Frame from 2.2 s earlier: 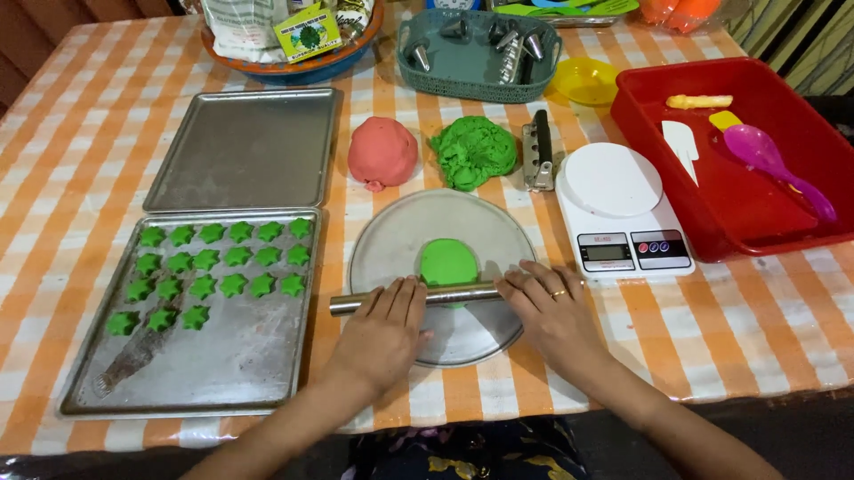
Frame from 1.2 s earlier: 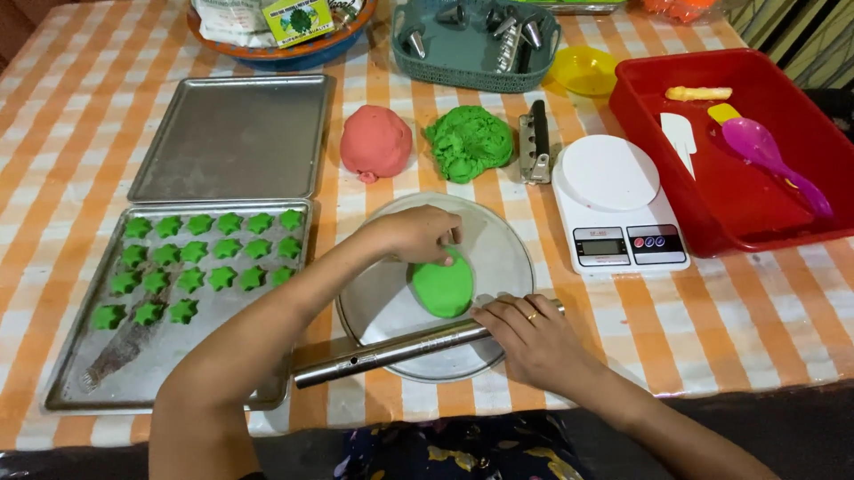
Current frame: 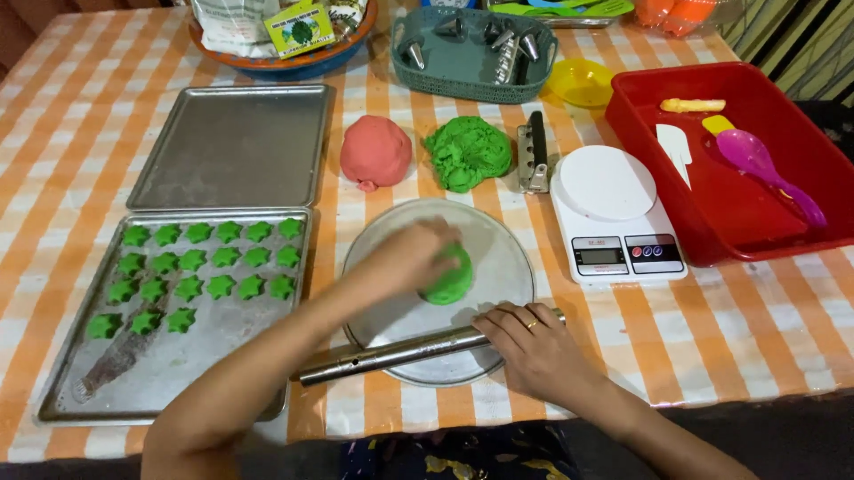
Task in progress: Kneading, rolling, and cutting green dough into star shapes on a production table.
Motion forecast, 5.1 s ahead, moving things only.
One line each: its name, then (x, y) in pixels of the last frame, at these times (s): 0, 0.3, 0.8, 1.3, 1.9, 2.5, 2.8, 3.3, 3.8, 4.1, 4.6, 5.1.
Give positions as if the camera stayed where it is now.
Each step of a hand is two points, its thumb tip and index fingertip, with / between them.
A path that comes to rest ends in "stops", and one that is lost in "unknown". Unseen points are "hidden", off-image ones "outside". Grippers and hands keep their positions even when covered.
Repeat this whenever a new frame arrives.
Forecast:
steel rolling pin: (432, 345) (432, 347) (432, 345) (438, 289) (437, 260) (434, 251) (436, 270) (435, 289) (434, 238) (431, 224) (433, 217) (437, 237)
flattened green dough piece: (448, 275) (444, 274) (435, 264) stops
left hand: (456, 262)/(461, 248) (451, 243)/(450, 241) (441, 234)/(438, 232) (420, 213)/(426, 205) (398, 230)/(392, 197) (398, 207)/(385, 190) (408, 255)/(397, 232) (415, 291)/(397, 256) (391, 187)/(379, 153) (380, 158)/(373, 119) (385, 154)/(380, 116) (406, 204)/(403, 174)
right hand: (509, 343)/(476, 320) (503, 343)/(474, 319) (505, 344)/(475, 319) (521, 286)/(494, 266) (459, 242)/(464, 203) (450, 224)/(459, 185) (462, 271)/(463, 225) (478, 298)/(473, 254) (451, 202)/(456, 160) (451, 168)/(461, 128) (456, 160)/(461, 127) (464, 206)/(465, 177)

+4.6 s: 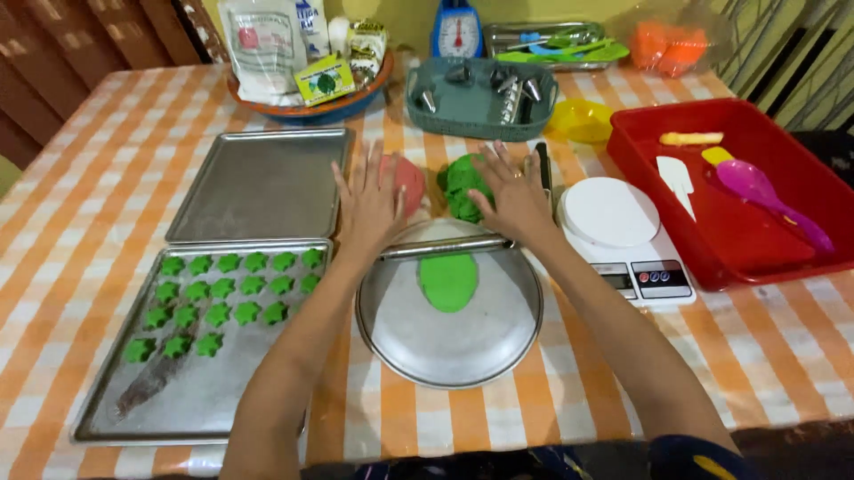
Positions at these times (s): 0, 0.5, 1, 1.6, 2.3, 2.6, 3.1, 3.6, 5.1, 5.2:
steel rolling pin: (447, 245) (451, 264) (453, 281) (456, 308) (441, 347) (444, 348) (444, 346) (444, 339) (460, 247) (458, 248)
flattened green dough piece: (448, 277) (448, 277) (448, 277) (448, 277) (451, 280) (452, 280) (451, 278) (459, 233) (451, 275) (451, 275)
left hand: (402, 187)/(398, 154) (422, 233)/(419, 205) (429, 266)/(418, 238) (432, 349)/(419, 296) (445, 257)/(459, 245) (452, 257)/(453, 248) (448, 255)/(453, 246) (451, 217)/(461, 207) (421, 251)/(414, 253) (421, 251)/(414, 250)
right hand: (468, 192)/(472, 162) (476, 234)/(477, 208) (481, 274)/(485, 247) (515, 301)/(508, 295) (513, 345)/(504, 319) (517, 345)/(501, 319) (517, 345)/(501, 319) (518, 342)/(502, 319) (499, 259)/(496, 235) (492, 252)/(494, 240)

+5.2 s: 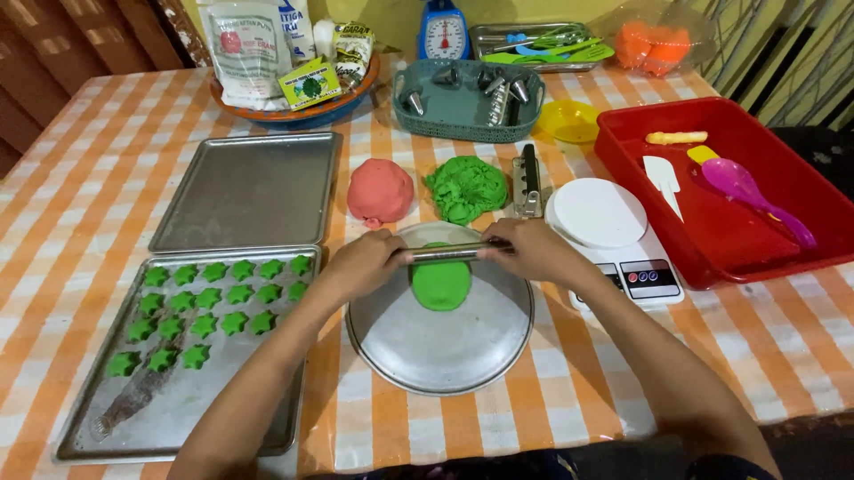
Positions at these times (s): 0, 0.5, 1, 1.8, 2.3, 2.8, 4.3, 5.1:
steel rolling pin: (447, 252) (447, 256) (447, 279) (449, 293) (442, 255) (440, 245) (448, 300) (441, 253)
left hand: (410, 256)/(403, 254) (429, 233)/(420, 212) (428, 270)/(415, 250) (434, 310)/(413, 270) (415, 207)/(396, 176) (400, 185)/(383, 158) (423, 329)/(402, 278) (407, 213)/(394, 178)
right hand: (481, 255)/(483, 243) (451, 222)/(457, 198) (462, 277)/(464, 246) (471, 296)/(468, 255) (457, 207)/(466, 168) (457, 191)/(466, 153) (489, 314)/(480, 277) (468, 204)/(474, 179)

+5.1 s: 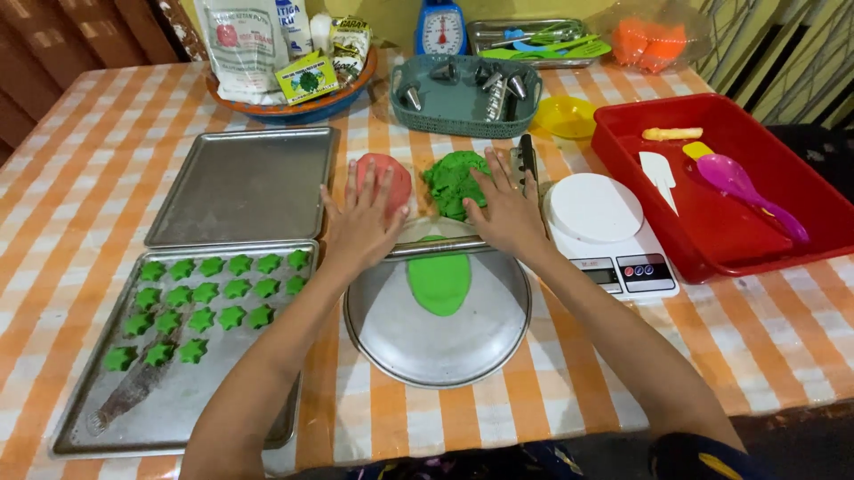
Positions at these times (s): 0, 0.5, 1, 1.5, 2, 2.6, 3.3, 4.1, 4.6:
steel rolling pin: (439, 245) (434, 235) (440, 253) (448, 277) (452, 298) (446, 262) (440, 241) (447, 284) (451, 304)
left hand: (405, 205)/(392, 171) (392, 181)/(379, 150) (408, 236)/(403, 205) (416, 289)/(400, 252) (416, 343)/(401, 292) (417, 249)/(406, 217) (407, 204)/(397, 179) (408, 306)/(396, 270) (422, 370)/(400, 305)
right hand: (466, 197)/(471, 172) (463, 177)/(471, 152) (461, 226)/(462, 206) (484, 281)/(481, 252) (509, 308)/(490, 291) (471, 230)/(472, 194) (461, 193)/(471, 162) (491, 292)/(487, 257) (519, 325)/(496, 301)

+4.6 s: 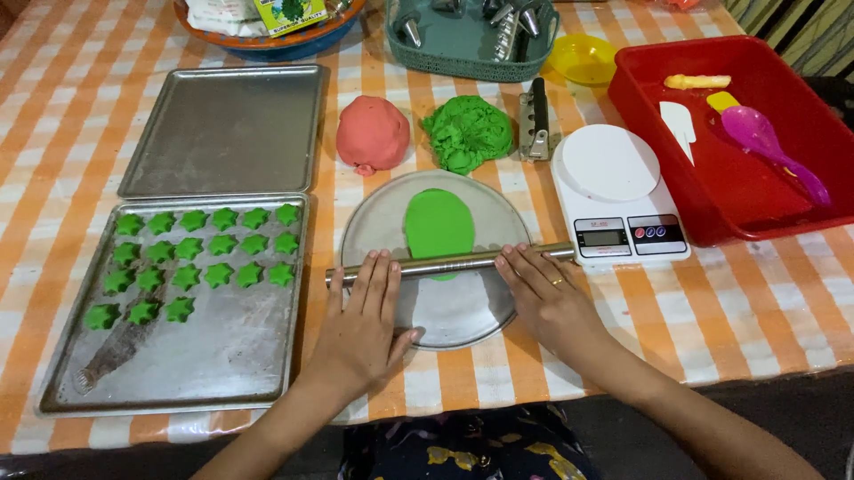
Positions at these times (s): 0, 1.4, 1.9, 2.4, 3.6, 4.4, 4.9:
steel rolling pin: (451, 263) (682, 143) hidden hidden hidden hidden hidden
metal cutter with black handle: (535, 121) (535, 121) (535, 121) (484, 180) (445, 224) (442, 225) (444, 235)
left hand: (419, 330)/(396, 263) (460, 363)/(465, 299) (447, 349)/(460, 304) (447, 346)/(459, 303) (447, 349)/(460, 305) (429, 315)/(454, 275) (500, 162)/(513, 151)
right hand: (521, 285)/(499, 260) (713, 161)/(713, 185) (538, 101)/(554, 82) (483, 172)/(478, 176) (439, 209)/(445, 204) (455, 183)/(461, 195) (463, 239)/(442, 232)

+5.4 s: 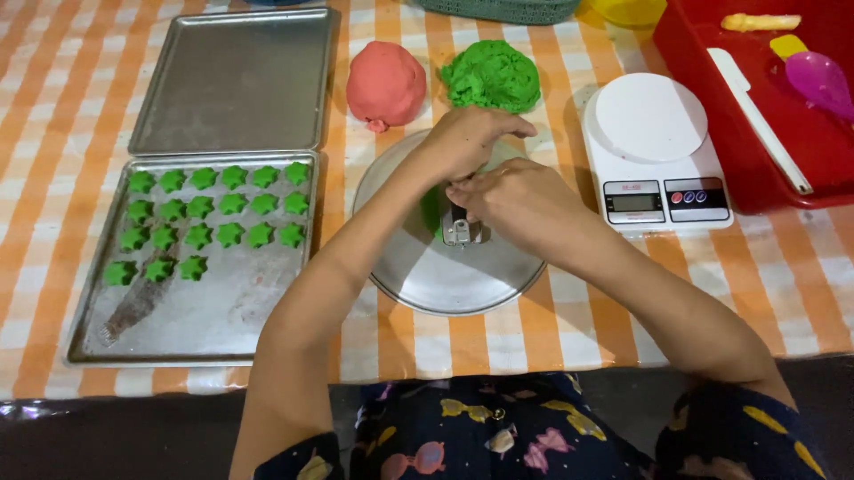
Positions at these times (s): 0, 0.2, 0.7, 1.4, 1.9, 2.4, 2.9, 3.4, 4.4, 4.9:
small green dough scrap: hidden hidden hidden (487, 195) (488, 185) (489, 190) (495, 181) (503, 173) hidden hidden
left hand: (491, 133)/(529, 135) (490, 132)/(528, 133) (486, 145)/(534, 117) (488, 135)/(543, 110) (496, 136)/(544, 112) (488, 140)/(545, 116) (488, 142)/(545, 116) (489, 137)/(544, 113) (492, 147)/(515, 137) (495, 147)/(530, 134)
right hand: (466, 211)/(464, 200) (476, 206)/(460, 199) (507, 195)/(499, 177) (477, 226)/(474, 179) (510, 164)/(513, 171) (487, 223)/(479, 183) (487, 189)/(484, 172) (483, 181)/(495, 175) (544, 66)/(527, 64) (462, 216)/(433, 211)

